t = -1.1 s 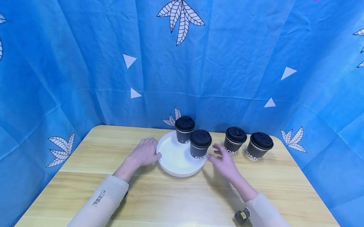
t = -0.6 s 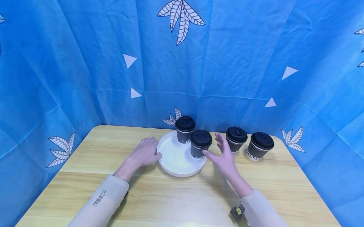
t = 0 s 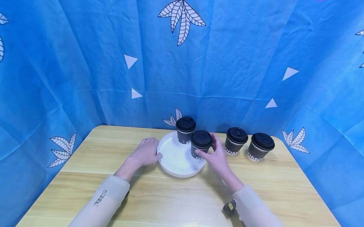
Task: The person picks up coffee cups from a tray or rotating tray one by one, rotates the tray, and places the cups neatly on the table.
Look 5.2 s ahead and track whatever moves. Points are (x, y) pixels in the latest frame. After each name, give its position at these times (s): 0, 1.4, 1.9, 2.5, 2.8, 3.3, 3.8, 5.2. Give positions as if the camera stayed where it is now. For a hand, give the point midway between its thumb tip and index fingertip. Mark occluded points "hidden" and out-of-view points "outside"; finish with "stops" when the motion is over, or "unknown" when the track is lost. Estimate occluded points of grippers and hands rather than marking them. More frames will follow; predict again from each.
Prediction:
black lidded coffee cup: (201, 145) (200, 145) (200, 144) (202, 143) (203, 142) (208, 143) (212, 144) (222, 149)
right hand: (203, 142) (199, 144) (199, 143) (200, 141) (201, 141) (205, 142) (210, 143) (220, 147)

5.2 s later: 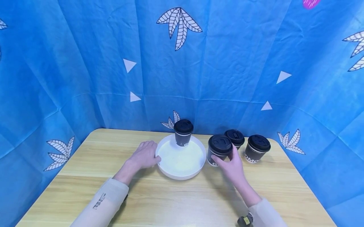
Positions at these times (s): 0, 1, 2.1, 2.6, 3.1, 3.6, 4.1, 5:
black lidded coffee cup: (219, 151) (228, 155) (240, 159) (246, 161) (252, 163) (259, 165) (263, 166) (269, 169)
right hand: (218, 149) (227, 153) (240, 158) (245, 159) (251, 161) (257, 163) (263, 165) (270, 167)

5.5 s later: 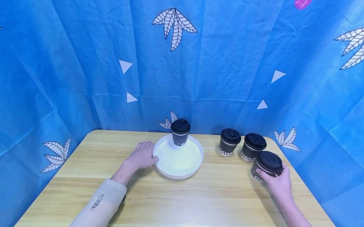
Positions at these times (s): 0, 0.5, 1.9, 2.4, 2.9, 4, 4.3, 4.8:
right hand: (268, 167) (272, 163) (234, 142) (217, 140) (206, 142) (201, 151) (201, 152) (200, 155)

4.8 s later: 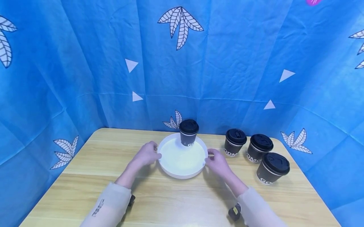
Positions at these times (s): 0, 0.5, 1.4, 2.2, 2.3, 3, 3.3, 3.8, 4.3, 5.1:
black lidded coffee cup: (189, 132) (191, 134) (195, 136) (198, 138) (198, 138) (200, 141) (201, 143) stops
right hand: (205, 155) (204, 157) (206, 153) (205, 158) (206, 157) (205, 156) (204, 157) (204, 160) (210, 151) (203, 145)

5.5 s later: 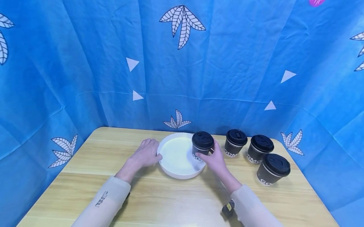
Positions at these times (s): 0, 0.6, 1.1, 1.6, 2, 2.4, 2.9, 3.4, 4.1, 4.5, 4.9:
black lidded coffee cup: (202, 146) (202, 146) (202, 146) (203, 144) (205, 144) (207, 144) (210, 144) (213, 145) (216, 146) (219, 147) (221, 149)

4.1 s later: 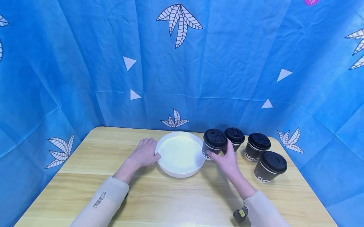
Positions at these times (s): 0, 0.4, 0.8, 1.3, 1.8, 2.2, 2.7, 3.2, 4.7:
black lidded coffee cup: (214, 144) (217, 146) (219, 148) (221, 151) (226, 153) (229, 156) (234, 157) (238, 158) (239, 159)
right hand: (213, 145) (216, 146) (218, 147) (220, 150) (225, 154) (229, 155) (234, 156) (238, 158) (245, 167)

